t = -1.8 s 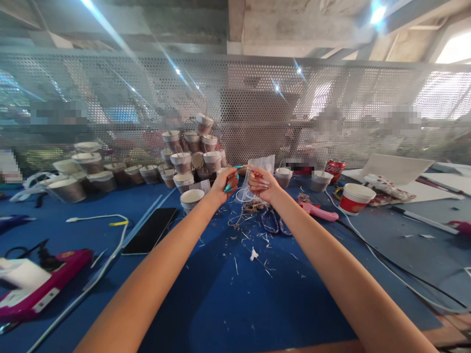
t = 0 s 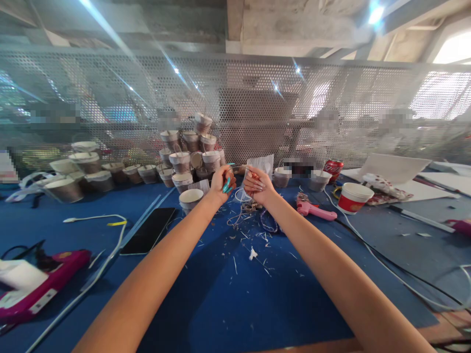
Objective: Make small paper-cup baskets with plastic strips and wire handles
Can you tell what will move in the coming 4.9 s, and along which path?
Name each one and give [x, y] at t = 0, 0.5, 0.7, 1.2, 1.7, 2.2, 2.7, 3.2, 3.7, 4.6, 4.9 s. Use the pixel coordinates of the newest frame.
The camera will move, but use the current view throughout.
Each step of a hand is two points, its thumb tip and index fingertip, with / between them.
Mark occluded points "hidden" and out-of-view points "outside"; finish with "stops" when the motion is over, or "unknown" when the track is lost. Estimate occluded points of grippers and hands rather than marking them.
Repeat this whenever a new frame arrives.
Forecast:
thin white wire handle: [238, 168] [238, 167] [238, 166] [241, 169] [241, 172] [242, 172] [243, 174] stops
left hand: [230, 166]/[225, 178] [227, 164]/[223, 177] [228, 165]/[224, 177] [231, 168]/[227, 178] [233, 167]/[233, 176] [235, 167]/[238, 178] [234, 167]/[241, 180] [233, 169]/[238, 180] [229, 170]/[236, 182] [237, 169]/[242, 177] [232, 168]/[243, 179]
right hand: [249, 168]/[255, 177] [248, 167]/[253, 176] [248, 166]/[253, 175] [250, 168]/[253, 180] [245, 170]/[250, 182] [246, 170]/[249, 181] [246, 172]/[247, 181] [245, 166]/[252, 183] [251, 167]/[251, 185] [252, 169]/[256, 183] [253, 169]/[259, 183]

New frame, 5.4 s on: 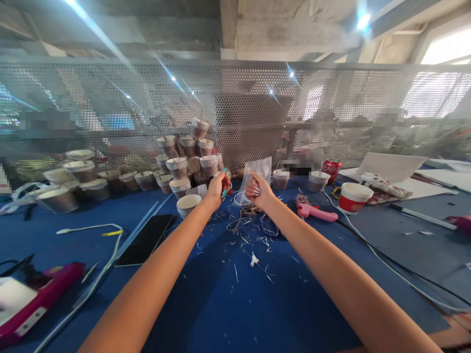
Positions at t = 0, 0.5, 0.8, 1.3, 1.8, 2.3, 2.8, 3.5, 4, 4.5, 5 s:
paper cup wrapped in plastic strips: [188, 206] [188, 206] [188, 206] [188, 206] [188, 206] [188, 206] [188, 206] [188, 206] [191, 211] [245, 234] [241, 217]
thin white wire handle: [238, 177] [241, 177] [243, 178] [243, 178] [244, 180] [243, 179] [243, 180] [244, 182] [243, 173] [242, 143] [248, 168]
left hand: [224, 171]/[228, 182] [225, 174]/[226, 181] [230, 177]/[229, 183] [230, 181]/[236, 183] [233, 182]/[239, 181] [235, 182]/[238, 181] [237, 186]/[240, 182] [238, 187]/[242, 189] [202, 214]/[202, 192] [252, 242]/[257, 212] [237, 226]/[241, 187]
right hand: [251, 172]/[259, 185] [255, 173]/[262, 187] [258, 173]/[264, 186] [251, 173]/[263, 184] [248, 177]/[261, 187] [248, 177]/[261, 188] [247, 175]/[260, 187] [250, 172]/[258, 187] [249, 168]/[256, 181] [260, 139]/[265, 156] [267, 164]/[267, 180]

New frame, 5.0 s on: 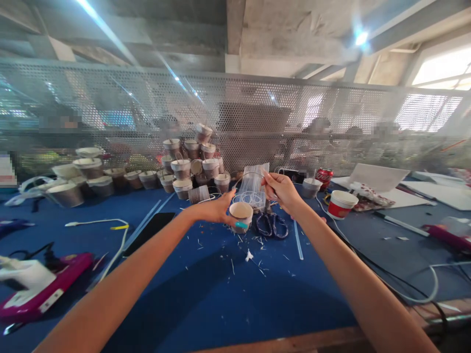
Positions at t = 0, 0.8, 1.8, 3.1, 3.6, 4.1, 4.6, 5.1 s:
thin white wire handle: [249, 175] [246, 188] [244, 194] [245, 196] [242, 196] stops
left hand: [236, 224]/[241, 191] [242, 178]/[253, 179] [240, 195]/[250, 194] [245, 212]/[235, 194] [235, 189]/[232, 206] [235, 192]/[228, 209] stops
right hand: [264, 173]/[264, 186] [252, 180]/[251, 188] [250, 188]/[248, 199] [252, 189]/[250, 199] [250, 189]/[247, 201] [250, 190]/[249, 200] stops

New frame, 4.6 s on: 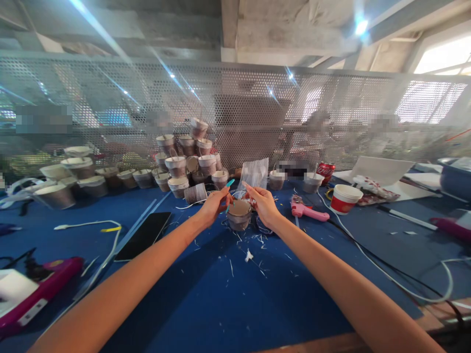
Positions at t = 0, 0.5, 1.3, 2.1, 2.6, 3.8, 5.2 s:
paper cup wrapped in plastic strips: [238, 215] [238, 215] [233, 208] [236, 209] [238, 208] [246, 221] [246, 223]
thin white wire handle: [238, 192] [238, 192] [241, 190] [241, 189] [240, 190] [247, 198] [247, 201]
left hand: [229, 187]/[227, 205] [232, 188]/[224, 208] [239, 211]/[230, 191] [239, 210]/[234, 197] [244, 220]/[234, 195] [228, 201]/[237, 194] [236, 200]/[241, 214]
right hand: [248, 186]/[250, 199] [247, 186]/[251, 198] [259, 197]/[260, 194] [245, 234]/[251, 197] [246, 241]/[256, 198] [268, 203]/[255, 202] [262, 198]/[265, 216]

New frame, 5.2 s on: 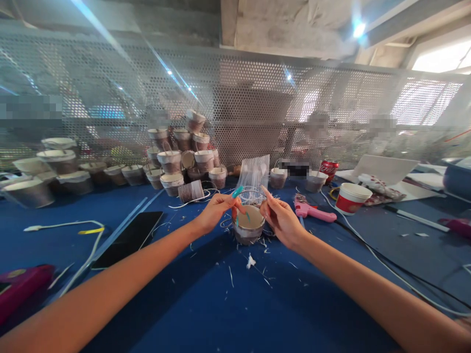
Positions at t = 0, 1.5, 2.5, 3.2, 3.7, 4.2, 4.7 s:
paper cup wrapped in plastic strips: [249, 225] [249, 225] [249, 224] [247, 224] [240, 209] [233, 198] [231, 199]
thin white wire handle: [249, 199] [251, 198] [251, 198] [250, 197] [240, 195] [229, 217] [229, 218]
pink hot glue gun: [319, 207] [319, 207] [319, 207] [319, 207] [319, 207] [303, 206] [298, 188]
left hand: [237, 198]/[243, 214] [237, 197]/[246, 217] [239, 195]/[247, 216] [237, 203]/[244, 194] [243, 223]/[237, 200] [223, 205]/[227, 194] [214, 192]/[224, 192]
right hand: [268, 196]/[270, 216] [266, 197]/[266, 216] [266, 196]/[265, 215] [273, 193]/[264, 208] [298, 206]/[299, 194] [302, 212]/[316, 196] [291, 190]/[292, 195]

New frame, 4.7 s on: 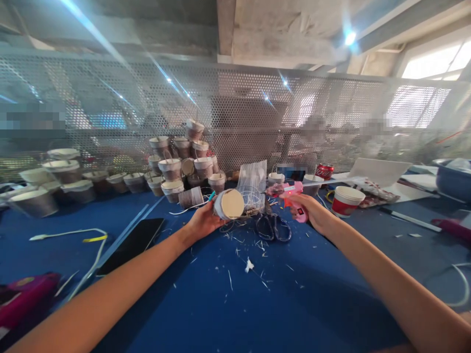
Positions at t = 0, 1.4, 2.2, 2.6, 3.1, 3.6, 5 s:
paper cup wrapped in plastic strips: [230, 205] [252, 225] [251, 230] [247, 230] stops
thin white wire handle: [228, 224] [263, 225] [261, 232] [254, 235] stops
pink hot glue gun: [289, 194] [287, 196] [293, 210] [284, 224] [273, 227] stops
left hand: [214, 198]/[223, 198] [271, 248]/[248, 206] [264, 254]/[260, 216] [258, 258]/[256, 216] [256, 255]/[258, 215] stops
right hand: [286, 195]/[287, 200] [275, 210]/[284, 211] [287, 220]/[294, 221] [286, 231]/[286, 223] [280, 234]/[275, 226] stops

